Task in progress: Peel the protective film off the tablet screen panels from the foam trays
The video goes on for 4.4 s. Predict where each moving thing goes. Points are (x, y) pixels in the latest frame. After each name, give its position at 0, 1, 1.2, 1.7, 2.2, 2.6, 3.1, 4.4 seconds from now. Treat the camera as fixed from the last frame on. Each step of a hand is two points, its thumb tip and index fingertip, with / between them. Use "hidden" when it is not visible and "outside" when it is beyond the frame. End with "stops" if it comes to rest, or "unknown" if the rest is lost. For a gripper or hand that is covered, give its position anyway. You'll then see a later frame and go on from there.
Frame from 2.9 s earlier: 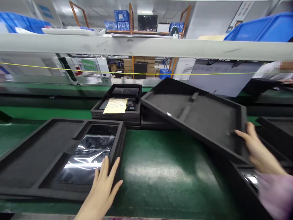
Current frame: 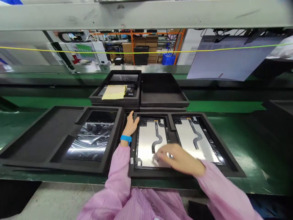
black tablet screen panel: (152, 142) (152, 142) (152, 142) (152, 142) (152, 142) (152, 142) (156, 138) (167, 109)
left hand: (140, 118)/(138, 112) (144, 157)/(148, 140) (147, 172)/(155, 152) (150, 152)/(152, 142) (145, 170)/(155, 155) (141, 170)/(155, 163) (142, 164)/(151, 159) (153, 132)/(137, 107)
right hand: (156, 152)/(156, 157) (150, 141)/(150, 143) (166, 147)/(166, 150) (166, 169)/(159, 160) (169, 168)/(159, 152) (170, 165)/(160, 154) (169, 163)/(162, 150) (193, 78)/(196, 82)

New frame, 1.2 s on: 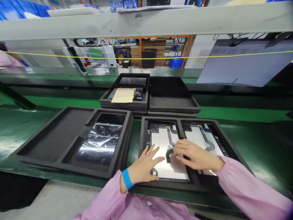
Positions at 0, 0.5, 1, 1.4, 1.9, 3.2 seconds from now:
black tablet screen panel: (167, 153) (167, 153) (167, 153) (167, 153) (168, 148) (184, 120)
left hand: (155, 182)/(163, 161) (159, 160)/(161, 150) (153, 179)/(164, 164) (149, 179)/(163, 172) (149, 172)/(160, 168) (165, 141)/(149, 114)
right hand: (177, 157)/(176, 160) (175, 180)/(167, 170) (179, 180)/(167, 161) (180, 177)/(168, 163) (178, 174)/(171, 159) (215, 89)/(216, 92)

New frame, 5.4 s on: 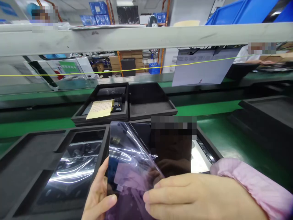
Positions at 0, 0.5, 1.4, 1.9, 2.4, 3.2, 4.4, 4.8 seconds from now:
black tablet screen panel: (151, 171) (147, 164) (153, 156) (148, 164) (144, 163) (141, 161) (120, 160) (118, 160)
clear protective film: hidden (131, 139) (132, 128) (130, 131) (125, 134) (119, 136) (92, 134) (90, 135)
left hand: (114, 188)/(111, 157) (113, 153)/(112, 137) (114, 151)/(110, 132) (111, 154)/(113, 138) (110, 153)/(110, 143) unknown

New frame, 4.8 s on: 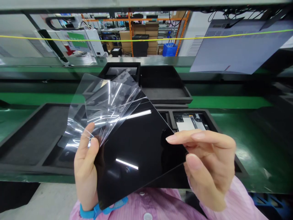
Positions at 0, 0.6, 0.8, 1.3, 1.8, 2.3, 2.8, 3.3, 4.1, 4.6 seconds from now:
black tablet screen panel: (132, 137) (132, 136) (132, 136) (121, 132) (130, 137) (128, 133) (117, 137) (114, 138) (119, 140) (126, 137)
clear protective film: (103, 110) (99, 111) (98, 111) (84, 110) (94, 113) (97, 113) (73, 117) (66, 122) (80, 122) (95, 110)
left hand: (98, 135)/(88, 125) (96, 136)/(86, 125) (95, 136)/(85, 125) (88, 142)/(74, 131) (97, 134)/(90, 125) (96, 136)/(93, 126) (82, 147)/(71, 140) (82, 153)/(69, 148) (86, 150)/(74, 144) (89, 134)/(84, 124)
right hand: (189, 156)/(198, 138) (174, 167)/(196, 145) (171, 164)/(188, 144) (194, 152)/(200, 154) (186, 149)/(184, 152) (174, 156)/(183, 145) (169, 162)/(172, 133) (182, 146)/(168, 131) (170, 150)/(167, 130) (177, 159)/(170, 140)

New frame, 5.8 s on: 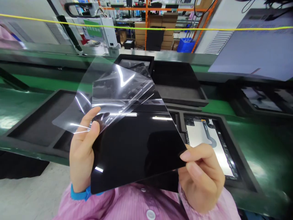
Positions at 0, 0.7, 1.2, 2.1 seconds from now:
black tablet screen panel: (135, 131) (134, 135) (124, 132) (154, 124)
clear protective film: (108, 95) (103, 93) (86, 92) (149, 125)
left hand: (100, 121)/(96, 107) (95, 121)/(90, 109) (83, 126)/(74, 112) (100, 124)/(129, 120)
right hand: (189, 163)/(186, 164) (200, 185)/(184, 176) (201, 177)/(188, 172) (183, 149)/(182, 144)

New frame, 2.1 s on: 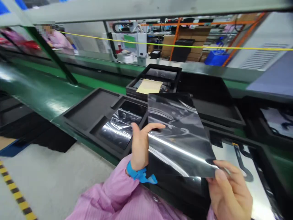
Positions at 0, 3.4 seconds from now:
black foam tray with panels: (208, 174) (220, 177)
black tablet screen panel: (179, 134) (113, 103)
silver-backed tablet screen panel: (243, 174) (271, 195)
black foam tray with panels: (275, 122) outside
left hand: (138, 123)/(160, 125) (157, 151)/(153, 141)
right hand: (214, 169)/(211, 163) outside

